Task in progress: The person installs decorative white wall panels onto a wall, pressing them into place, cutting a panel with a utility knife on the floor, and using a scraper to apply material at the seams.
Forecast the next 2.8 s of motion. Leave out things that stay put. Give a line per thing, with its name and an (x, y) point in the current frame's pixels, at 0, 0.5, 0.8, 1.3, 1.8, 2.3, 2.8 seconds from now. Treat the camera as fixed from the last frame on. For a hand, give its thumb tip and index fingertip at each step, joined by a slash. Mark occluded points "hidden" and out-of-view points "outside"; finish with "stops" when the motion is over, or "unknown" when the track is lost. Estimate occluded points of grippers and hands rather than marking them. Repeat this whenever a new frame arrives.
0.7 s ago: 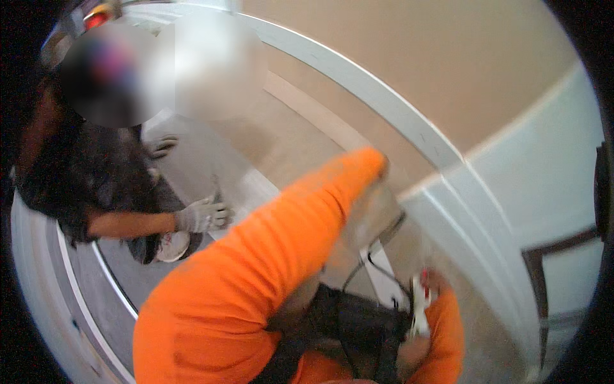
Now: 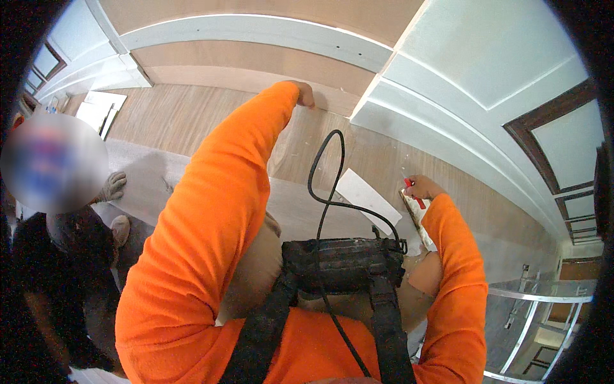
red utility knife: (413, 188) (416, 192) (413, 192) (394, 194) (398, 192) (404, 195) (401, 196)
right hand: (407, 193)/(409, 189) (408, 195)/(411, 191) (407, 197)/(410, 194) (388, 197)/(392, 192) (391, 197)/(396, 191) stops

